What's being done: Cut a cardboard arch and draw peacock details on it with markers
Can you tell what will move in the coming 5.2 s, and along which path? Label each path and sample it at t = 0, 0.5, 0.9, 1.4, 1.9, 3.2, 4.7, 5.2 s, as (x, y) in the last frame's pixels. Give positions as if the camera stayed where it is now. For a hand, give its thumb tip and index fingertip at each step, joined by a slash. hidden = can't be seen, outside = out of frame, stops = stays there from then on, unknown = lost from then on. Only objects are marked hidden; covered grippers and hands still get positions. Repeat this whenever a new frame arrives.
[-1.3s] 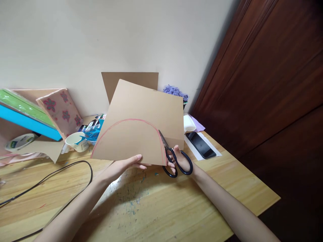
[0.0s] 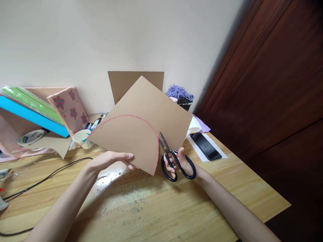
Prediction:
black-handled scissors: (172, 155) (172, 156) (167, 158) (161, 153) (158, 145) (160, 148) (161, 148) (161, 146)
cardboard arch with red outline: (128, 140) (132, 132) (130, 132) (127, 131) (126, 131) (123, 135) (122, 136) (127, 138)
large brown cardboard sheet: (156, 114) (166, 124) (163, 127) (161, 123) (159, 118) (153, 149) (152, 155) (157, 155)
left hand: (134, 156)/(133, 163) (126, 136)/(129, 136) (132, 136)/(129, 128) (128, 134)/(125, 128) (126, 134)/(124, 127) (122, 137)/(121, 132) (121, 136)/(122, 132) (125, 141)/(125, 135)
right hand: (183, 148)/(167, 164) (170, 149)/(169, 164) (179, 147)/(162, 168) (161, 141)/(158, 159) (162, 132)/(154, 153) (167, 131)/(156, 157) (170, 131)/(157, 159) (170, 129)/(155, 155)

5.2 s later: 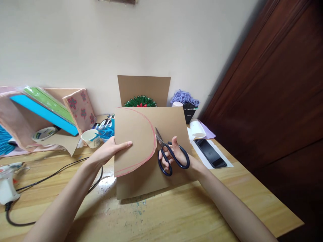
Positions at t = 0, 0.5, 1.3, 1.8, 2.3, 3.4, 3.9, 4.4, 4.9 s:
black-handled scissors: (167, 149) (166, 148) (166, 145) (165, 145) (168, 142) (167, 143) (166, 144) (168, 142) (170, 139)
cardboard arch with red outline: (133, 140) (131, 140) (134, 146) (135, 145) (138, 147) (136, 148) (134, 147) (136, 150) (141, 152)
large brown cardboard sheet: (161, 158) (159, 164) (162, 171) (164, 169) (167, 167) (165, 175) (161, 177) (167, 180) (172, 180)
left hand: (132, 142)/(131, 136) (130, 142)/(131, 136) (132, 147)/(132, 140) (134, 146)/(135, 139) (137, 148)/(137, 140) (136, 148)/(136, 141) (135, 148)/(135, 141) (133, 152)/(135, 142) (137, 154)/(140, 144)
right hand: (176, 134)/(159, 158) (173, 136)/(161, 156) (175, 131)/(159, 154) (165, 133)/(159, 150) (166, 129)/(162, 147) (165, 137)/(161, 150) (169, 131)/(161, 152) (172, 128)/(162, 149) unknown

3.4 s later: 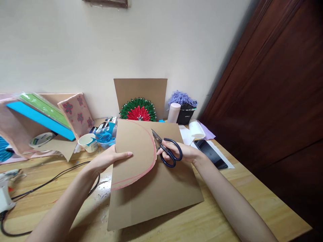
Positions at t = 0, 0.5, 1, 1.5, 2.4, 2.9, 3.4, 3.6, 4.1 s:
black-handled scissors: (164, 147) (163, 147) (165, 145) (167, 142) (170, 137) (201, 142) (206, 148) (192, 155) (180, 158)
cardboard arch with red outline: (134, 151) (132, 151) (132, 154) (137, 157) (134, 152) (177, 145) (192, 153) (174, 167) (152, 167)
large brown cardboard sheet: (161, 180) (158, 182) (164, 186) (169, 185) (166, 205) (170, 201) (158, 154) (119, 132) (87, 59)
left hand: (132, 153)/(132, 145) (131, 153)/(132, 145) (129, 157)/(132, 146) (133, 159)/(137, 148) (132, 155)/(136, 145) (150, 223)/(151, 181) (135, 163)/(128, 166) (98, 126)/(94, 131) (73, 40)/(72, 47)
right hand: (162, 140)/(158, 154) (166, 134)/(158, 155) (168, 131)/(159, 152) unknown

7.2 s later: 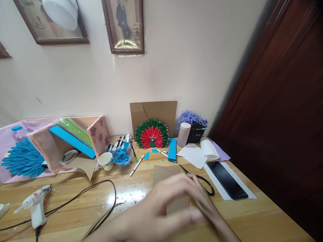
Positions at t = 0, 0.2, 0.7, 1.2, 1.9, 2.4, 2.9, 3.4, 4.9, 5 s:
black-handled scissors: (197, 179) (197, 179) (197, 179) (197, 179) (197, 179) (196, 180) (191, 184) (186, 192) stops
cardboard arch with red outline: (167, 185) (167, 185) (170, 195) (166, 178) (160, 173) (150, 169) (149, 166) (151, 159) (155, 165) (156, 168)
left hand: (181, 199)/(186, 188) (169, 190)/(168, 170) (166, 189)/(165, 168) (151, 164)/(147, 167) (159, 186)/(159, 199) (154, 180)/(159, 190) (147, 176)/(149, 173) (150, 168)/(152, 171) (150, 173)/(151, 178) (150, 175)/(151, 180)
right hand: (184, 182)/(185, 179) (184, 183)/(185, 182) (186, 182)/(186, 183) (191, 176)/(189, 176) (183, 182)/(184, 187) (199, 187)/(199, 180) (197, 179)/(184, 186) (196, 190)/(178, 195) (191, 184)/(179, 196) (192, 184)/(179, 197)

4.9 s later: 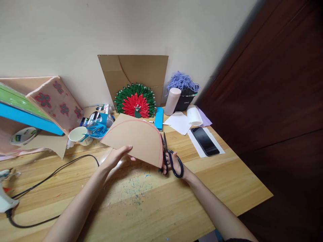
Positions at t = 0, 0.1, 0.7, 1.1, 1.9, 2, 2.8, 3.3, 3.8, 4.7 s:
cardboard arch with red outline: (136, 139) (138, 142) (138, 141) (137, 140) (137, 141) (136, 141) (138, 141) (141, 143) (141, 144) (139, 146)
left hand: (132, 146)/(134, 151) (132, 148)/(134, 152) (133, 148)/(135, 152) (133, 145)/(134, 147) (137, 145)/(134, 137) (136, 144)/(133, 137) (136, 142)/(135, 139) stops
right hand: (174, 152)/(162, 162) (176, 152)/(162, 163) (173, 156)/(164, 164) (161, 156)/(163, 161) (161, 156)/(162, 162) (161, 154)/(163, 161) (163, 155)/(160, 162) (161, 156)/(161, 162) (171, 155)/(160, 164) (161, 157)/(160, 163)

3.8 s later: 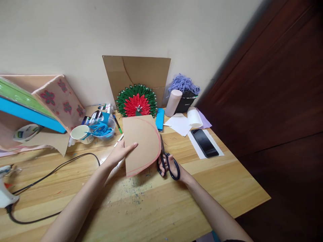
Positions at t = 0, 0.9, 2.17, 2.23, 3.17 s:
cardboard arch with red outline: (142, 144) (140, 146) (139, 147) (138, 147) (146, 138)
left hand: (138, 143)/(137, 139) (136, 146)/(136, 140) (135, 146)/(136, 143) (135, 146)/(136, 143) (146, 150)/(142, 141)
right hand: (172, 155)/(160, 164) (161, 156)/(160, 163) (162, 155)/(160, 163) (161, 155)/(160, 163) (172, 150)/(162, 158)

